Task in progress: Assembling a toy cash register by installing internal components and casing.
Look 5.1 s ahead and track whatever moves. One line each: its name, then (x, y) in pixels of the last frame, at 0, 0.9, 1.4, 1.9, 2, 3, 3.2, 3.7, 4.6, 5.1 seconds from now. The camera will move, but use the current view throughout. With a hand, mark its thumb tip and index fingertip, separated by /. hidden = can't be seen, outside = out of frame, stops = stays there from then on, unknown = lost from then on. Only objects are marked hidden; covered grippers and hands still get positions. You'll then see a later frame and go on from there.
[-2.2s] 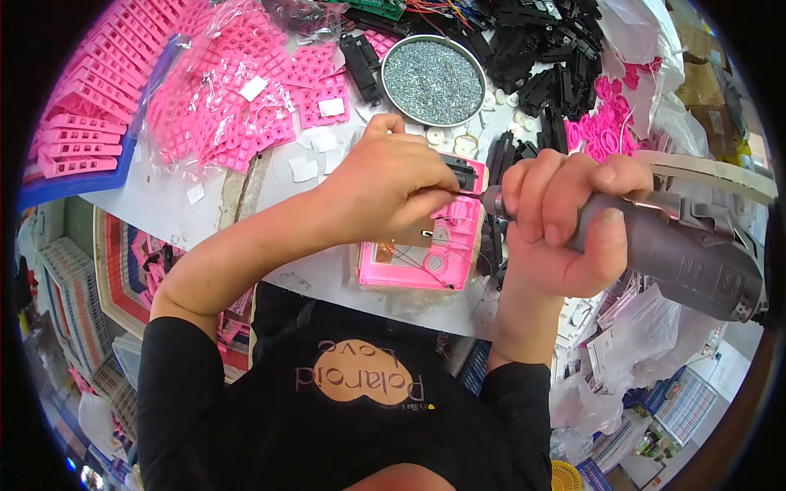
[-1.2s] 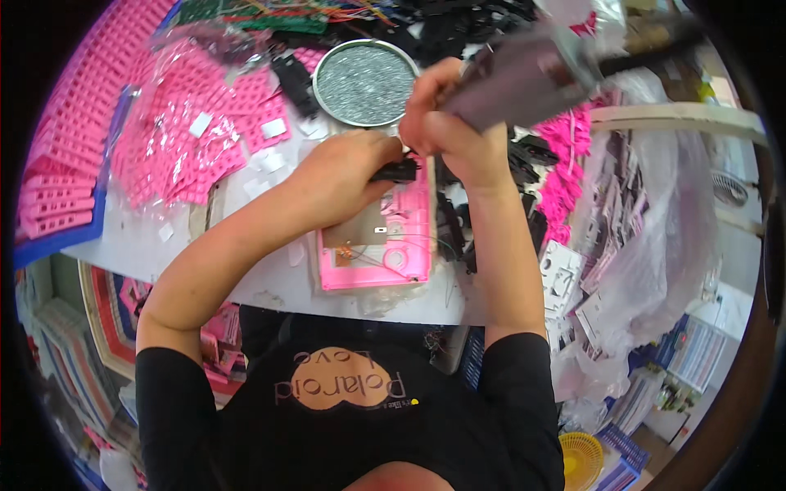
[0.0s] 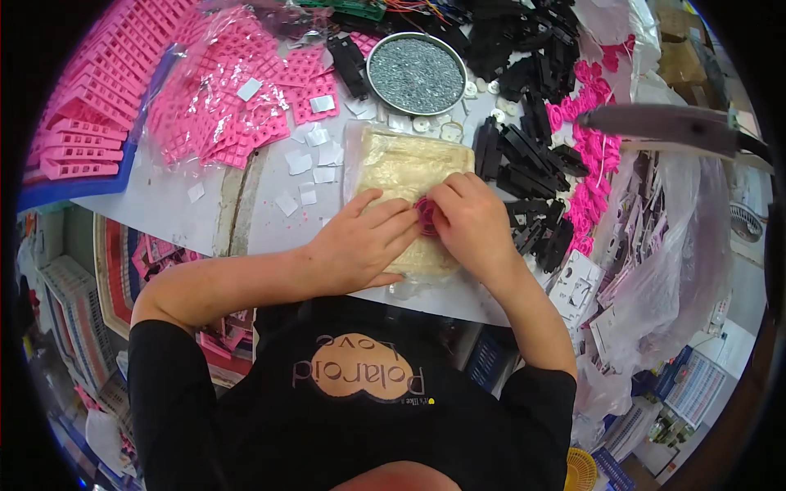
pink front casing panel: hidden hidden hidden (149, 127) (250, 211) (353, 191) (358, 190) (391, 170) (418, 154) (417, 168)
Hello Kitty printed faceplate: hidden hidden hidden hidden (626, 222) (591, 198) (512, 196) (371, 219) (344, 170) (370, 183)
right hand: (436, 210)/(434, 201) (444, 234)/(441, 205) (458, 242)/(463, 221) (623, 235)/(633, 219) (621, 246)/(630, 225) (626, 211)/(621, 199) (581, 201)/(568, 172) (477, 242)/(522, 156) (471, 161)/(457, 122) (423, 189)/(429, 138)

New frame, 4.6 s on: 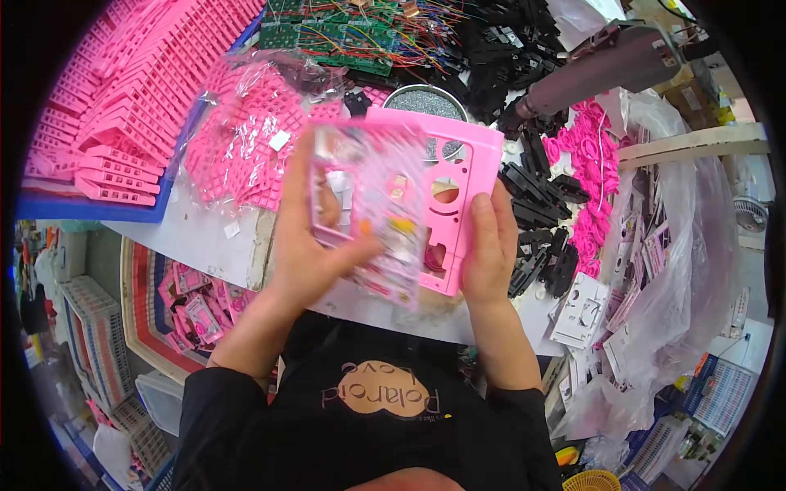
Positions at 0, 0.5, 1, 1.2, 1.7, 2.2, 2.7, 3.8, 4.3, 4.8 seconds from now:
pink front casing panel: (430, 196) (430, 208) (411, 211) (388, 201) (395, 199) (430, 202) (426, 229) (422, 234) stops
Hello Kitty printed faceplate: (368, 211) (391, 222) (393, 228) (378, 216) (384, 215) (419, 217) hidden hidden hidden hidden
small white plastic gear: hidden hidden hidden hidden hidden hidden hidden (540, 296) (457, 315) (445, 256)
left hand: (384, 240)/(318, 133) (404, 251)/(343, 150) (353, 180)/(348, 156) (319, 158)/(341, 165) (320, 149)/(345, 154) (355, 201)/(359, 218) (369, 259)/(387, 255) (377, 272)/(408, 249) (437, 324)/(442, 307) (407, 278)/(421, 248)
right hand: (472, 200)/(460, 167) (433, 225)/(438, 182) (428, 229)/(430, 172) (416, 281)/(414, 212) (418, 286)/(421, 228) (438, 289)/(442, 229) (484, 273)/(472, 246) (538, 305)/(544, 300) (467, 316)/(469, 302) (452, 254)/(458, 252)

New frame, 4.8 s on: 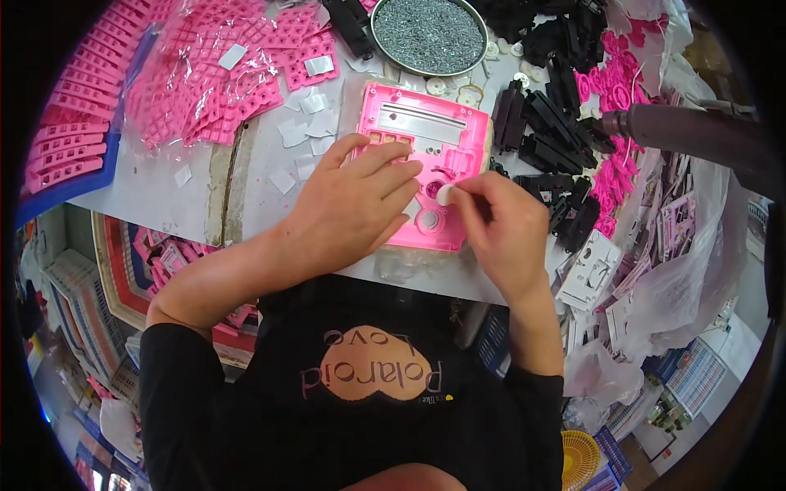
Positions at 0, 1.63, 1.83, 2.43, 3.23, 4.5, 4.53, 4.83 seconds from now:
grey electric screwdriver: (694, 133) (697, 173) (663, 275) (615, 235) (698, 189) hidden hidden hidden
pink button keypad: (312, 65) (312, 65) (312, 65) (312, 65) (317, 61) (311, 164) (304, 171) (330, 222)
left hand: (398, 221)/(417, 185) (445, 105)/(446, 94) (432, 216)/(443, 210) (423, 218)/(425, 198) (306, 66)/(311, 42) (284, 143)/(321, 130) (278, 144)/(310, 135) (316, 204)/(330, 169)
right hand: (457, 194)/(465, 193) (678, 169)/(655, 77) (616, 301)/(634, 216) (517, 214)/(526, 166) (634, 166)/(634, 106) (319, 209)/(313, 192) (321, 216)/(308, 200) (355, 250)/(331, 248)

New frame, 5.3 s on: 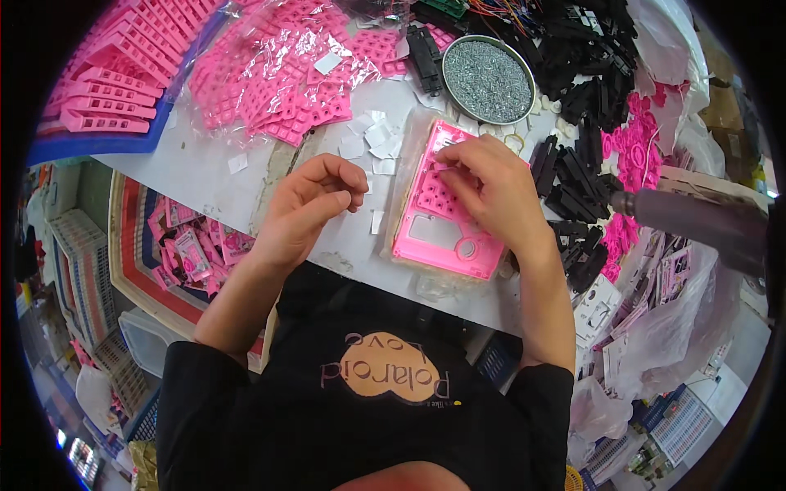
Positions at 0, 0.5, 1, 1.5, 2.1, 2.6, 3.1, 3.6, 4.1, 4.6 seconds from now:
circuit board with wires: hidden hidden hidden hidden (404, 106) (457, 160) (413, 164) (453, 256) (418, 140) (414, 141)
left hand: (343, 201)/(349, 181) (373, 160)/(380, 143) outside outside (403, 86)/outside (334, 169)/(369, 157) (376, 172)/(402, 155) (420, 269)/(429, 250) (393, 171)/(417, 163) (394, 172)/(426, 139)
right hand: (446, 176)/(444, 155) (402, 268)/(425, 184) (444, 271)/(458, 207) (451, 276)/(457, 251) (429, 229)/(438, 156) (474, 205)/(481, 180) (443, 252)/(457, 216) (469, 231)/(468, 225) (523, 241)/(542, 231) (495, 207)/(508, 196)

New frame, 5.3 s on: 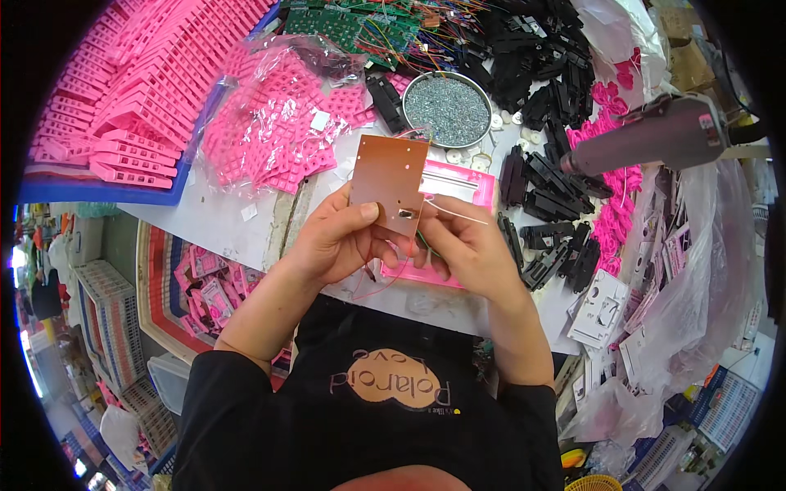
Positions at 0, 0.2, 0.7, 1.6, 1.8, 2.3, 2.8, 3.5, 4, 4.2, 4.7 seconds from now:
circuit board with wires: (388, 183) (356, 162) (369, 171) (408, 244) (431, 293) (445, 259) (433, 211) (427, 215) (423, 211) (433, 207) (422, 208)
left hand: (365, 203)/(398, 182) (349, 194)/(372, 168) (353, 190)/(381, 170) (387, 270)/(406, 247) (408, 310)/(429, 293) (397, 313)/(416, 277) (359, 297)/(369, 252) (388, 256)/(397, 225) (398, 282)/(407, 238) (398, 246)/(403, 229) (459, 105)/(450, 101)
right hand: (420, 223)/(398, 212) (416, 226)/(396, 189) (401, 231)/(386, 201) (545, 311)/(550, 284) (450, 349)/(446, 290) (450, 264)/(440, 230) (433, 207)/(427, 178) (428, 212)/(432, 169) (419, 265)/(426, 221) (420, 263)/(427, 220) (451, 251)/(444, 211)

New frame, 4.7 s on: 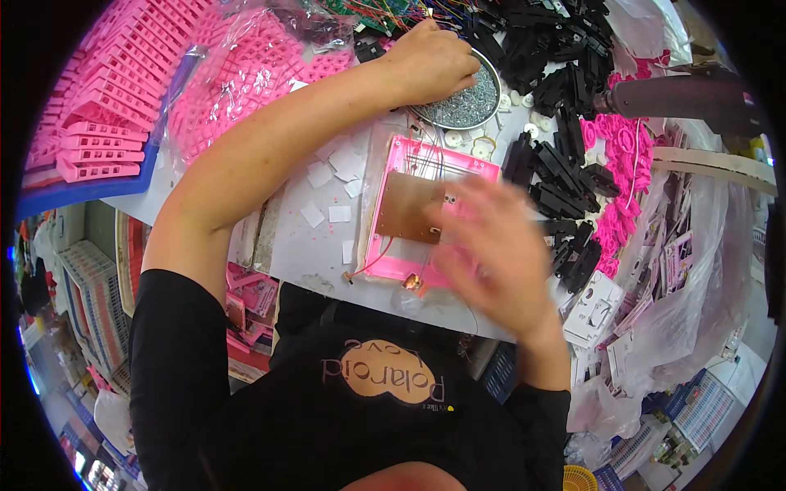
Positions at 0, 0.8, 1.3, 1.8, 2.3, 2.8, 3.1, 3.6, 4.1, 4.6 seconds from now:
grey electric screwdriver: (688, 96) (649, 303) (611, 316) (613, 240) (579, 229) (569, 250) (601, 238) (616, 298) (562, 280) (544, 291)
left hand: (471, 79)/(460, 73) (431, 238)/(420, 229) (421, 256)/(415, 246) (415, 241)/(408, 228) (403, 248)/(403, 239) (404, 244)/(407, 241) (407, 237)/(410, 233) (434, 236)/(438, 229) (442, 92)/(441, 85) (447, 105)/(433, 112)
right hand: (449, 253)/(445, 209) (584, 295)/(601, 246) (528, 329)/(550, 275) (510, 200)/(532, 179) (467, 200)/(492, 183) (445, 208)/(478, 193) (499, 234)/(510, 191) (550, 325)/(555, 253) (461, 265)/(473, 228) (423, 274)/(444, 245)

